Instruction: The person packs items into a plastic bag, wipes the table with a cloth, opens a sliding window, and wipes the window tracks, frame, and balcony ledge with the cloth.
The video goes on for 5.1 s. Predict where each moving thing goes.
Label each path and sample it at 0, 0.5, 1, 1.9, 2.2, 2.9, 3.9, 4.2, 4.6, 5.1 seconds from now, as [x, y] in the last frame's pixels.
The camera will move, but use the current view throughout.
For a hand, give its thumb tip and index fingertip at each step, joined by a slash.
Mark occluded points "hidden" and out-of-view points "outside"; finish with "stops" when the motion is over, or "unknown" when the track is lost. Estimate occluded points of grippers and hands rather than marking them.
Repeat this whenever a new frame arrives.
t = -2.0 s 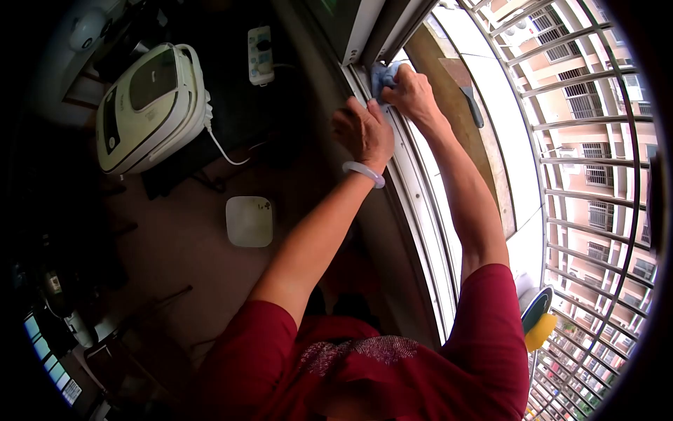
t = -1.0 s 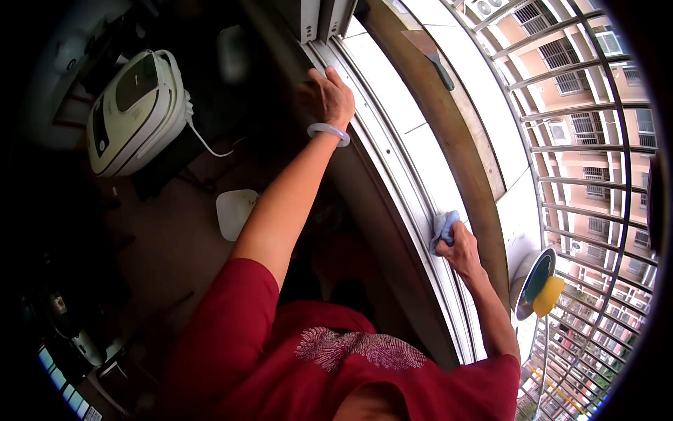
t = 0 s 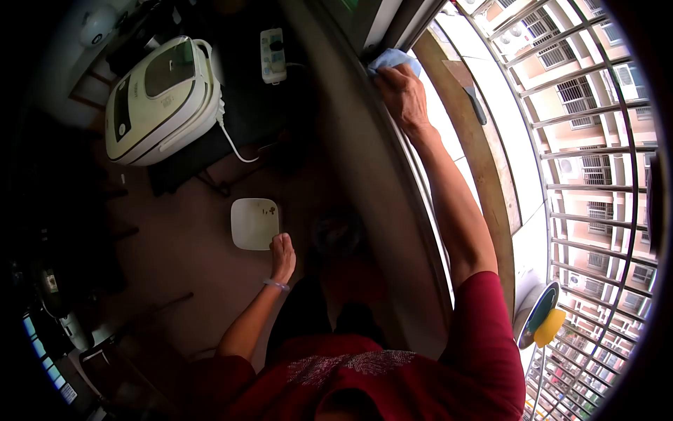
light blue cloth: [393, 62] [400, 80] [470, 308] [517, 391] [494, 406] [481, 380] [477, 402] [522, 376] [508, 403] [526, 346]
left hand: [285, 234]/[286, 239] [301, 248]/[306, 250] [399, 262]/[394, 256] [446, 235]/[408, 227] [444, 230]/[408, 222] [425, 207]/[389, 200] [410, 196]/[379, 190] [429, 213]/[397, 208] [436, 223]/[408, 217] [444, 240]/[422, 234]
right hand: [378, 81]/[377, 70] [385, 98]/[380, 92] [461, 329]/[460, 321] [509, 400]/[513, 395] [493, 416]/[496, 412] [470, 390]/[473, 389] [469, 406]/[468, 409] [529, 381]/[529, 375] [511, 411]/[511, 407] [516, 361]/[522, 355]

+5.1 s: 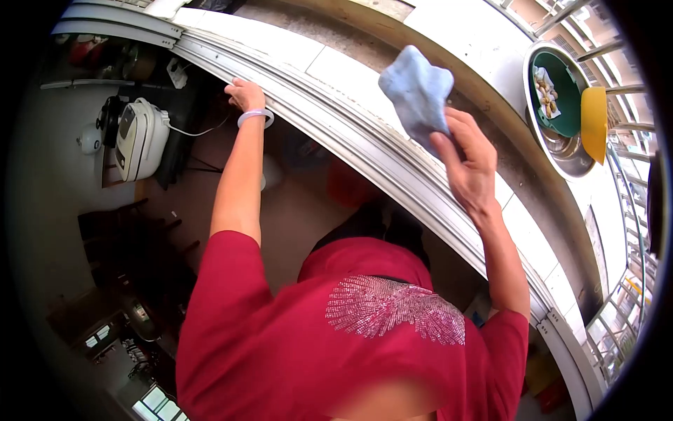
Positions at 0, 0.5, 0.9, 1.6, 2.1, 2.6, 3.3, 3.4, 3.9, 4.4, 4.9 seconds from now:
light blue cloth: [417, 95] [305, 110] [312, 113] [369, 2] [354, 81] [263, 38] [192, 10] [186, 10] [183, 13] [323, 57] [253, 26]
left hand: [235, 78]/[234, 88] [238, 78]/[236, 88] [238, 79]/[236, 88] [238, 78]/[236, 88] [236, 81]/[235, 90] [245, 83]/[239, 88] [186, 37]/[185, 34] [185, 36]/[187, 34] [186, 38]/[188, 34] stops
right hand: [438, 137]/[438, 119] [335, 127]/[324, 118] [334, 120]/[331, 117] [383, 20]/[377, 9] [371, 106]/[349, 91] [269, 53]/[260, 46] [188, 26]/[185, 23] [181, 24]/[179, 21] [178, 24]/[176, 22] [322, 77]/[314, 64] [220, 40]/[231, 36]

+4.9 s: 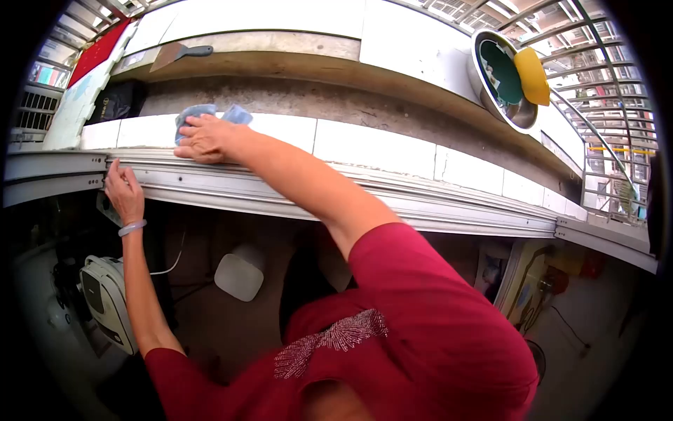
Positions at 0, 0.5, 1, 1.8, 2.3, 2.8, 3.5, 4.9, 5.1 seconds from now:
light blue cloth: [208, 120] [507, 170] [492, 174] [492, 174] [500, 171] [394, 170] [477, 160] [546, 196] [537, 174]
left hand: [127, 169]/[119, 159] [388, 181]/[378, 168] [381, 177]/[370, 168] [381, 179]/[377, 168] [376, 179]/[372, 168] [369, 181]/[365, 167] [372, 178]/[365, 163] [361, 177]/[352, 165] [359, 178]/[353, 166]
right hand: [178, 155]/[180, 144] [504, 188]/[499, 174] [492, 193]/[483, 182] [490, 192]/[482, 184] [502, 187]/[496, 183] [404, 177]/[392, 170] [478, 173]/[470, 171] [541, 190]/[543, 187] [544, 171]/[543, 166]

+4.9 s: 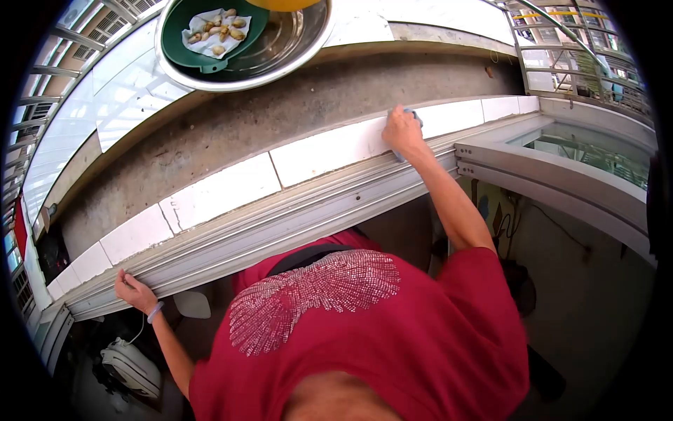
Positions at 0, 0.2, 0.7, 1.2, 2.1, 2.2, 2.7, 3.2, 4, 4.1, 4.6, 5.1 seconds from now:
light blue cloth: [408, 128] [346, 119] [386, 126] [258, 144] [196, 174] [247, 184] [113, 185] [147, 175] [217, 157] [278, 126] [360, 71] [474, 18]
left hand: [127, 274]/[120, 269] [127, 275]/[121, 269] [126, 275]/[121, 270] [126, 277]/[123, 271] [124, 281]/[120, 277] [124, 280]/[120, 276] [124, 278]/[120, 274] [125, 279]/[121, 276] [171, 168]/[154, 166] [239, 133]/[231, 132] [349, 29]/[341, 38] [338, 135]/[334, 126]
right hand: [391, 124]/[398, 116] [355, 107]/[362, 96] [387, 138]/[389, 121] [257, 130]/[263, 112] [219, 169]/[204, 175] [272, 184]/[256, 195] [125, 193]/[115, 198] [133, 164]/[136, 155] [224, 117]/[213, 129] [286, 89]/[272, 98] [373, 70]/[341, 63] [485, 15]/[485, 17]

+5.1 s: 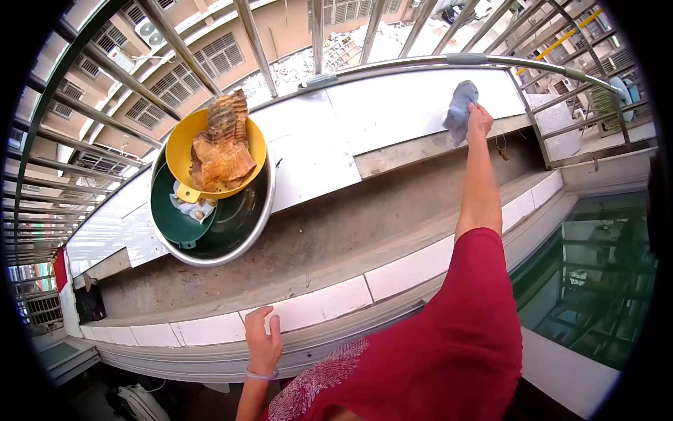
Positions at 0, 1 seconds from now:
light blue cloth: [461, 111] [358, 167]
right hand: [471, 104]/[473, 104] [375, 151]/[367, 155]

